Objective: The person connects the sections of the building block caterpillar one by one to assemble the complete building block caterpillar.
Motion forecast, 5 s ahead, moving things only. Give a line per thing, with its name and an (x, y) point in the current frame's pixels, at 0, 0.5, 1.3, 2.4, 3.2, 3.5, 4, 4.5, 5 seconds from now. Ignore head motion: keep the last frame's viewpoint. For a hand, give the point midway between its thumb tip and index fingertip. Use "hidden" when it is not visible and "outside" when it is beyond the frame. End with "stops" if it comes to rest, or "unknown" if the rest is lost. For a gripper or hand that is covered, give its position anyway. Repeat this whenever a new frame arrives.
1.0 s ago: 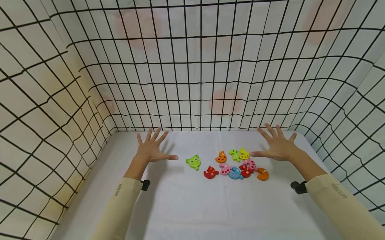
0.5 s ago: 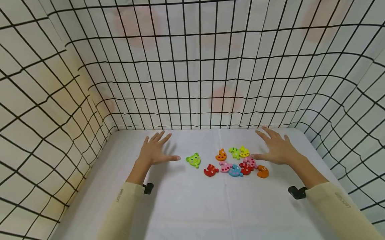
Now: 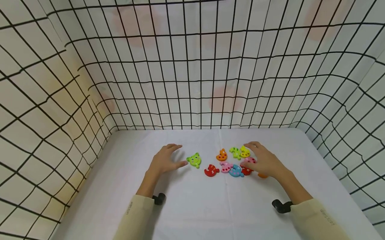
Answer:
red caterpillar block: (212, 171) (212, 171) (211, 170) (201, 166) (201, 167) (202, 168) (199, 165) stops
left hand: (187, 153) (193, 155) (199, 160) stops
right hand: (245, 154) (229, 162) (213, 171) (202, 166) (202, 166) (211, 158) (222, 154) (221, 153) (219, 157)

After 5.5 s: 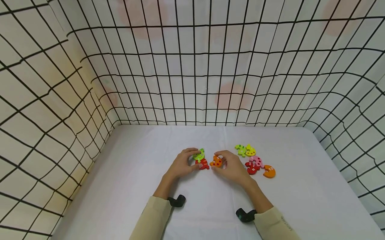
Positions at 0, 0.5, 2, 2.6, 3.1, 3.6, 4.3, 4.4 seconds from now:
orange dotted caterpillar block: (217, 162) (209, 165) (208, 168) stops
light pink dotted caterpillar block: (231, 167) (231, 167) (231, 167) (230, 165) (225, 163) (216, 161) (213, 163) (213, 163)
right hand: (216, 161) (209, 165) (225, 162) (230, 164) (225, 163) (216, 163) (213, 163) (213, 164)

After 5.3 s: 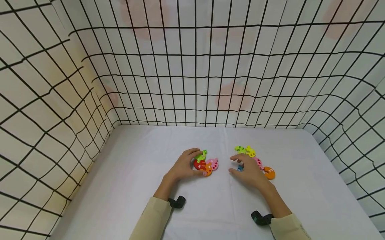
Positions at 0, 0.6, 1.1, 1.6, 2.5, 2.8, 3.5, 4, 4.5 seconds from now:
lime green caterpillar body block: (241, 150) (241, 150) (242, 152) (239, 154) (225, 155) (219, 158) (218, 159) stops
right hand: (232, 164) (241, 167) (242, 153) (241, 154) (227, 156) (222, 159) stops

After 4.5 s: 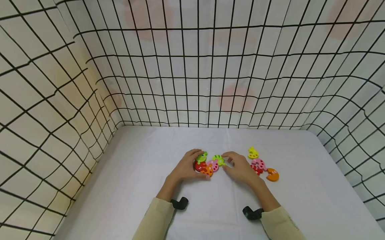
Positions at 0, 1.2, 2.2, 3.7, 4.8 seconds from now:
blue caterpillar block: hidden (244, 173) (231, 165) (225, 165) (224, 167)
right hand: (225, 161) (244, 173) (231, 164) (239, 157) (254, 152)

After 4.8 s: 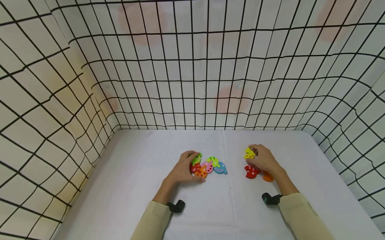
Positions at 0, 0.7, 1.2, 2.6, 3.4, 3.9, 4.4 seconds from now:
yellow dotted caterpillar block: (250, 154) (247, 154) (236, 160) (222, 170) stops
right hand: (250, 153) (248, 153) (235, 158) (222, 169) (241, 168) (250, 171) (251, 174)

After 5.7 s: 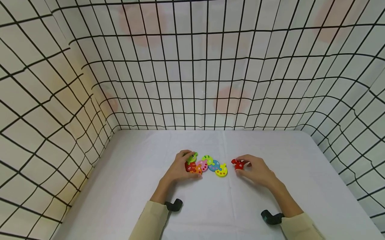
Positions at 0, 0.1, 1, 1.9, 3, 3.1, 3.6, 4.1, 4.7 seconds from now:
red dotted caterpillar block: (239, 164) (236, 164) (227, 163) stops
pink dotted caterpillar block: (257, 163) (257, 163) (257, 163) (257, 163) (258, 165) (258, 165) (256, 164) (251, 162) (236, 157)
right hand: (239, 166) (237, 165) (227, 165) (234, 164) (257, 165) (257, 165) (256, 164) (251, 162) (238, 158)

